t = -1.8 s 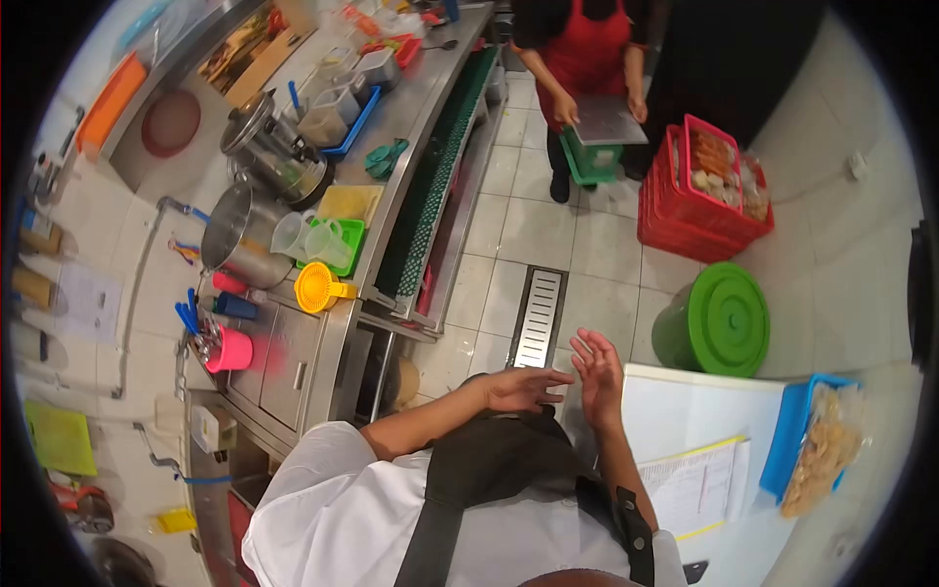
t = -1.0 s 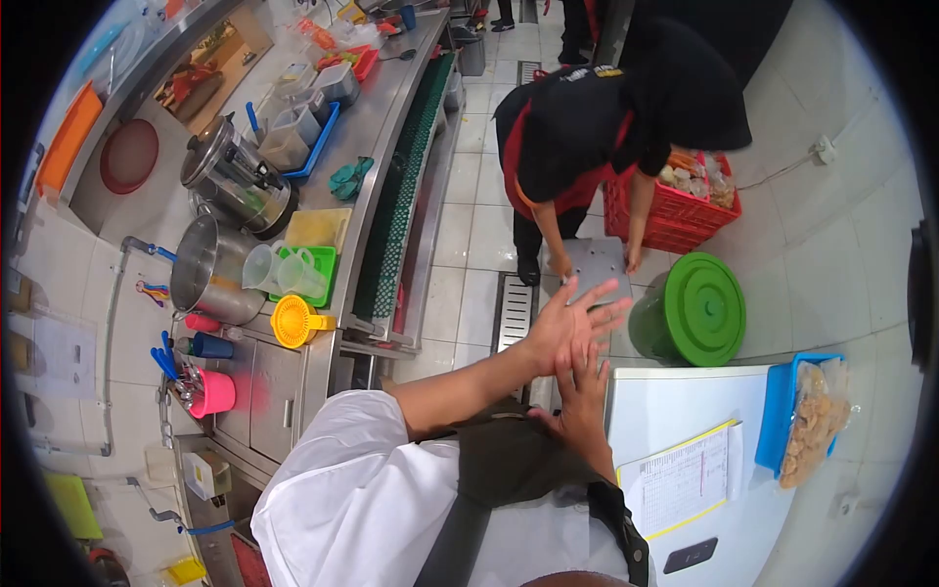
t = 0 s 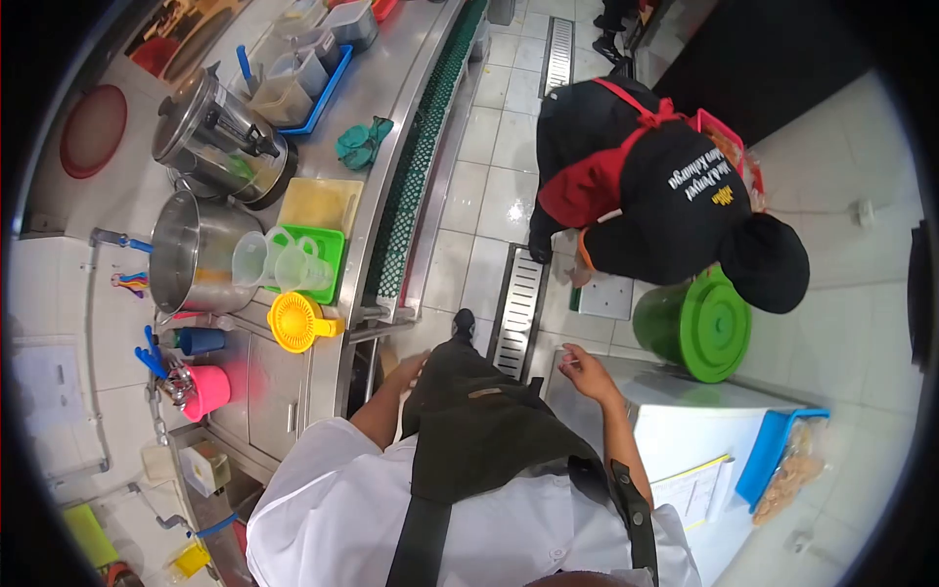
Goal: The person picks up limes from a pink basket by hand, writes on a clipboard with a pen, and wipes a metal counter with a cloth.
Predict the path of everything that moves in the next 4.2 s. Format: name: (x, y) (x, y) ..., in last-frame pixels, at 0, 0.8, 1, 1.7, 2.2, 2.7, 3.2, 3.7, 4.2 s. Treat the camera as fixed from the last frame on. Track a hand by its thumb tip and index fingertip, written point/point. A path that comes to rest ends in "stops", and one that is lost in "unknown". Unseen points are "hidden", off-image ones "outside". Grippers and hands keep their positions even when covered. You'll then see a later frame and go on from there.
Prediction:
left hand: (430, 352)/(430, 358) (406, 166)/(393, 139) (405, 165)/(392, 139) (399, 161)/(380, 136) (418, 166)/(398, 156) (436, 96)/(425, 96) (412, 71)/(411, 71) (530, 157)/(514, 176) (546, 135)/(546, 151)
right hand: (559, 366)/(562, 347) (530, 255)/(527, 268) (517, 257)/(517, 265) (526, 220)/(521, 218) (528, 201)/(532, 201) (513, 135)/(515, 138) (546, 94)/(549, 96) (516, 86)/(520, 92) (498, 89)/(487, 96)

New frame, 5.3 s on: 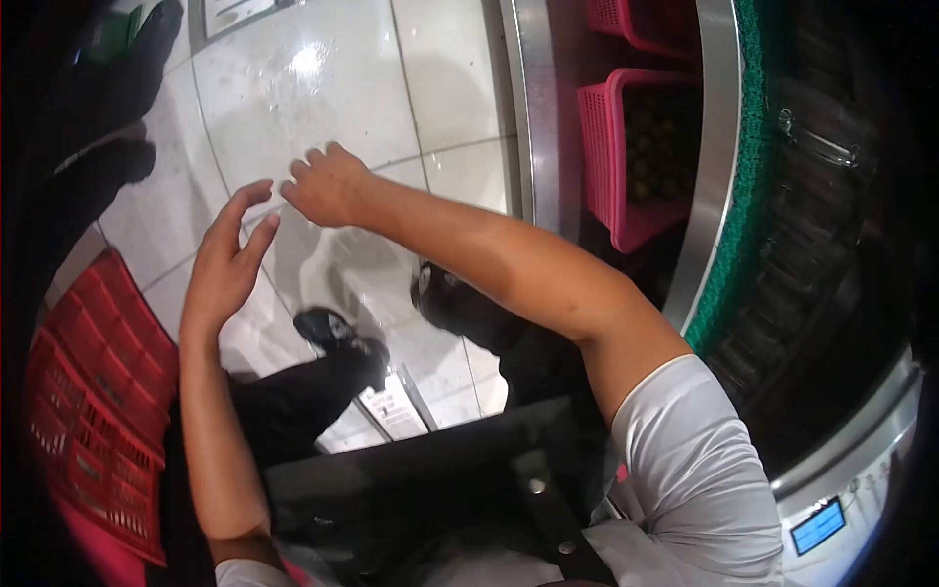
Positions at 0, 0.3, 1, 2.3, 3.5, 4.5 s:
pink plastic basket of limes: (641, 156) (641, 156) (622, 177) (543, 218) stops
left hand: (273, 221)/(265, 183) (347, 175)/(354, 126) (459, 154)/(457, 103) (464, 210)/(460, 169) (462, 223)/(452, 177) (415, 185)/(455, 188)
right hand: (304, 199)/(298, 192) (341, 87)/(331, 72) (564, 182)/(594, 168) (527, 191)/(535, 147) (612, 90)/(654, 88) (527, 215)/(514, 163)

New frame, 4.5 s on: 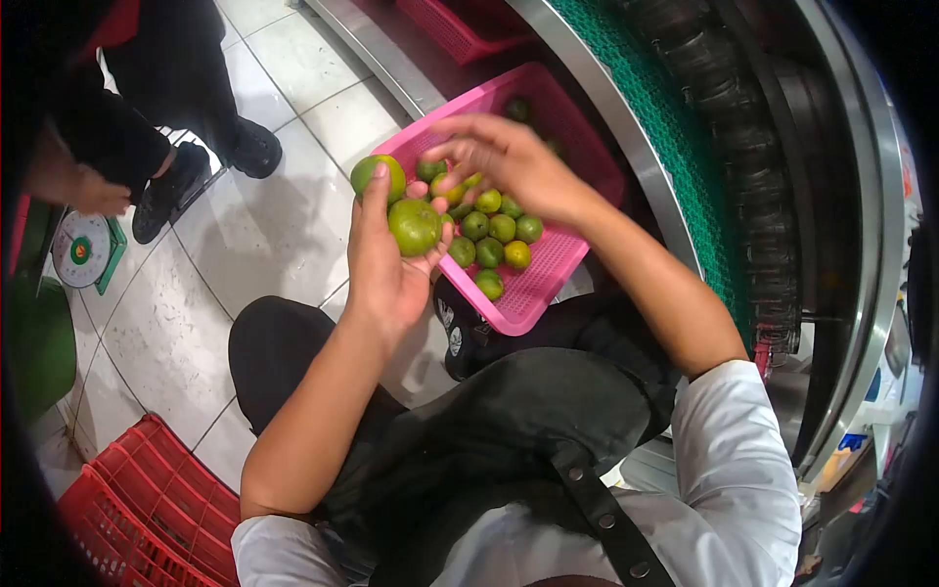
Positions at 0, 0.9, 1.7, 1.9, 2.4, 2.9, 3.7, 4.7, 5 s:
yellow-green lime: (377, 179) (360, 154) (378, 152) (375, 149) (375, 147) (373, 149) (375, 150) (386, 147) (372, 147)
green lime: (414, 226) (393, 196) (411, 195) (407, 192) (408, 192) (407, 191) (406, 192) (417, 189) (406, 189)
left hand: (370, 167)/(406, 173) (341, 144)/(377, 149) (362, 138)/(395, 151) (358, 135)/(393, 150) (359, 133)/(395, 152) (357, 134)/(390, 151) (360, 138)/(392, 147) (369, 130)/(406, 146) (358, 132)/(392, 147)
right hand: (459, 148)/(435, 131) (555, 125)/(541, 110) (585, 163)/(583, 153) (584, 165)/(588, 154) (565, 196)/(574, 178) (559, 187)/(548, 168) (510, 146)/(507, 117) (531, 195)/(511, 170) (540, 182)/(493, 143)

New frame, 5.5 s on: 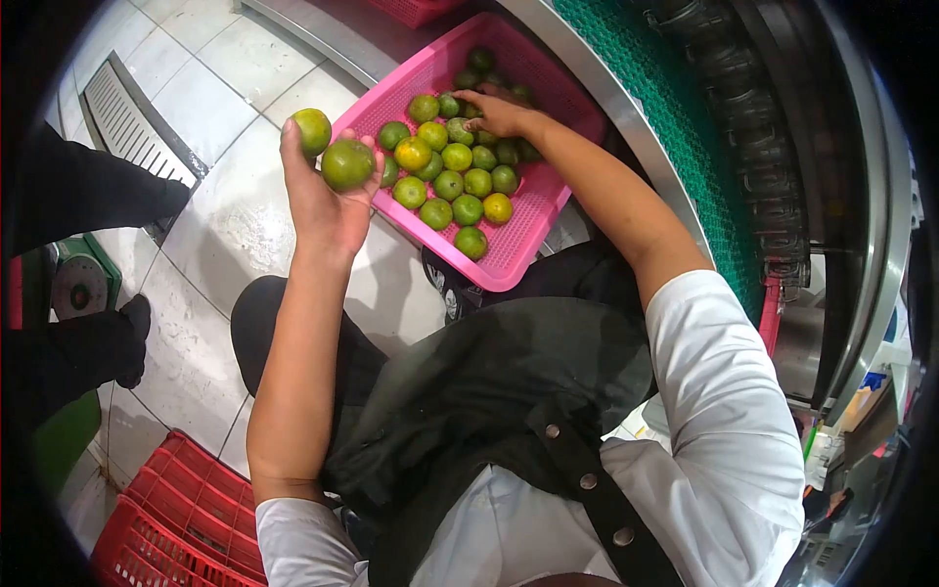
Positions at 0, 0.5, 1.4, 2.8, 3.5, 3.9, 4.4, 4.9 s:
right hand: (466, 130)/(449, 94) (485, 139)/(481, 123) (491, 167)/(476, 167) (501, 225)/(478, 235) (471, 202)/(443, 191) (454, 183)/(433, 177) (376, 159)/(386, 127) (386, 183)/(382, 139)

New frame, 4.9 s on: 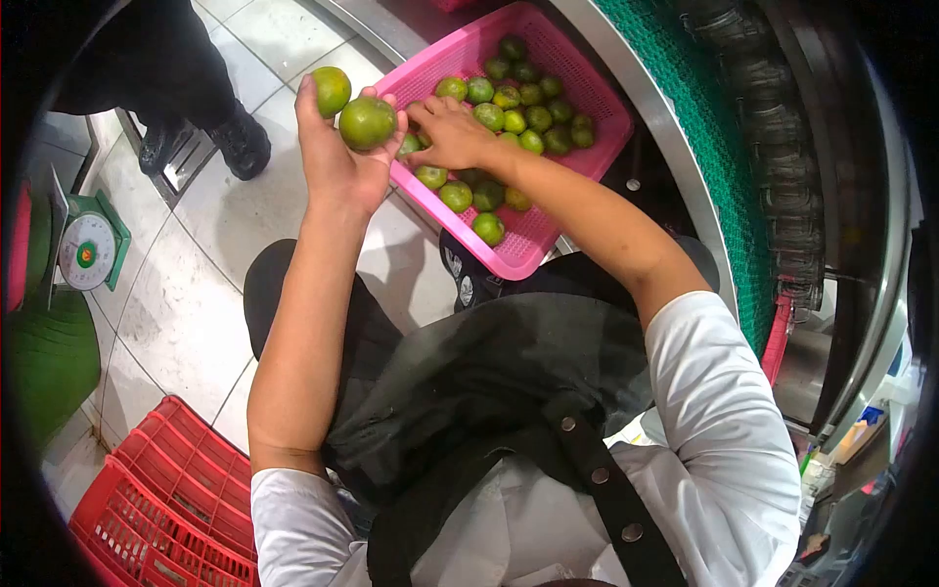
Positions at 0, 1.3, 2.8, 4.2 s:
pink plastic basket of limes: (499, 139) (497, 127) (522, 73) (522, 73)
left hand: (307, 80)/(347, 87) (503, 202)/(494, 193) (282, 295)/(300, 283) (181, 272)/(193, 247)
right hand: (409, 160)/(409, 117) (581, 220)/(571, 149) (388, 480)/(297, 371) (395, 357)/(347, 343)

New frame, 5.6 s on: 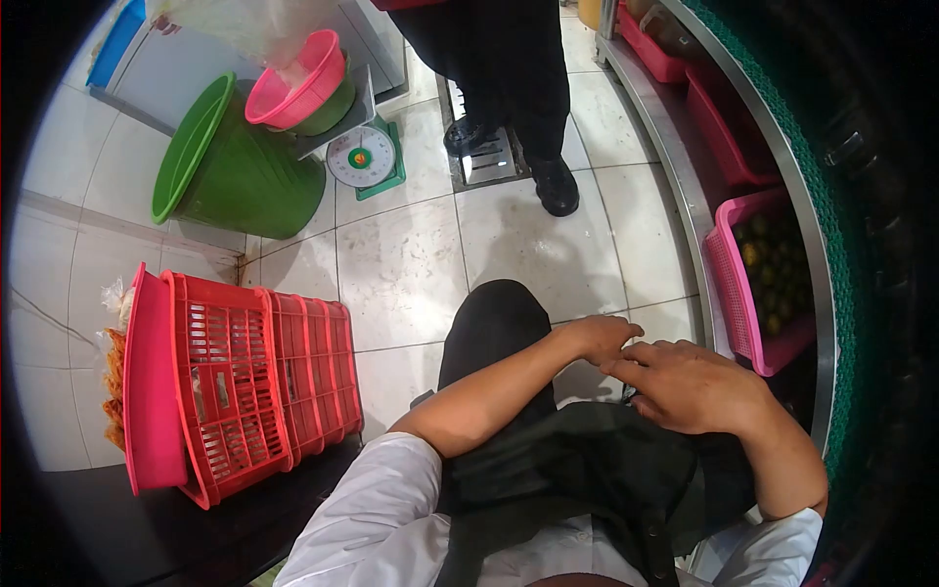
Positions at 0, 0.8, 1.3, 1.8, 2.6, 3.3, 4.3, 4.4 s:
left hand: (618, 369)/(637, 335) (620, 377)/(642, 335) (621, 375)/(641, 338) (627, 373)/(641, 336) (638, 365)/(644, 332) (635, 355)/(641, 319) stops
right hand: (643, 406)/(613, 366) (636, 407)/(613, 365) (639, 408)/(611, 362) (641, 409)/(616, 361) (663, 299)/(646, 230) (637, 418)/(629, 369) (636, 389)/(623, 349) (638, 387)/(625, 344)

